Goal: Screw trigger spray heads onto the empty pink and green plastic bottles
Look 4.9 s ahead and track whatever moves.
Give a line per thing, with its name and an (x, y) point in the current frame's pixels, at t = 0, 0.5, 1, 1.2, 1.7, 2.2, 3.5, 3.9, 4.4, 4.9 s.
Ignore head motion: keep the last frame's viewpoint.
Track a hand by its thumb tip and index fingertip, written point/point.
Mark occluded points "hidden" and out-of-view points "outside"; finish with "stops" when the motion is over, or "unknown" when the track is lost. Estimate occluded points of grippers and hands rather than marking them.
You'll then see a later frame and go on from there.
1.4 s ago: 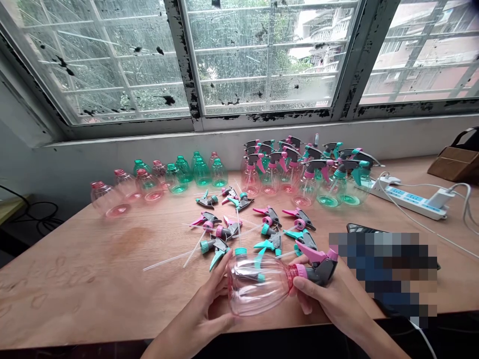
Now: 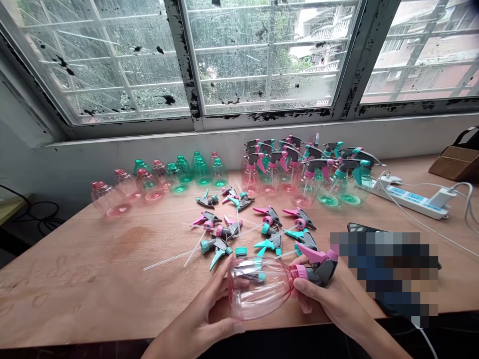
left hand: (239, 324)/(234, 256) (237, 318)/(231, 254) (239, 319)/(233, 256) (238, 319)/(231, 254) (237, 315)/(230, 253) (239, 322)/(234, 256) stops

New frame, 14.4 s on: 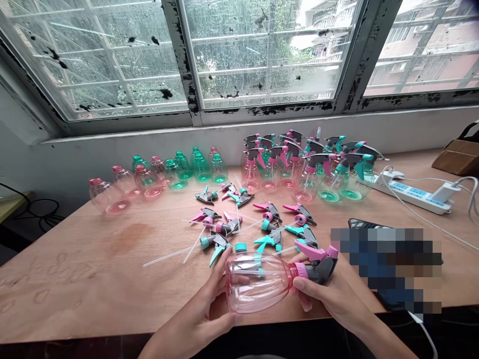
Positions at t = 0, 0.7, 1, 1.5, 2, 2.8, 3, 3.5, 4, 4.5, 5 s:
left hand: (236, 314)/(229, 250) (237, 315)/(231, 254) (237, 315)/(230, 252) (237, 314)/(230, 252) (240, 328)/(228, 250) (239, 314)/(233, 254) stops

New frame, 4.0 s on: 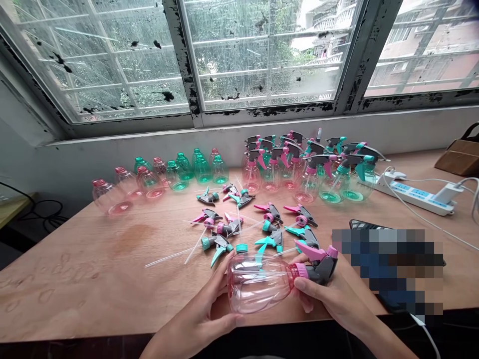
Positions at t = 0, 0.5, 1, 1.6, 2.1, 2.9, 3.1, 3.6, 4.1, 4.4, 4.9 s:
left hand: (239, 316)/(232, 254) (238, 316)/(234, 255) (237, 314)/(229, 252) (240, 319)/(232, 254) (239, 314)/(231, 251) (237, 316)/(231, 253) (241, 326)/(231, 252) (240, 317)/(232, 253) (238, 315)/(231, 255) (236, 306)/(231, 252) (238, 317)/(232, 255)

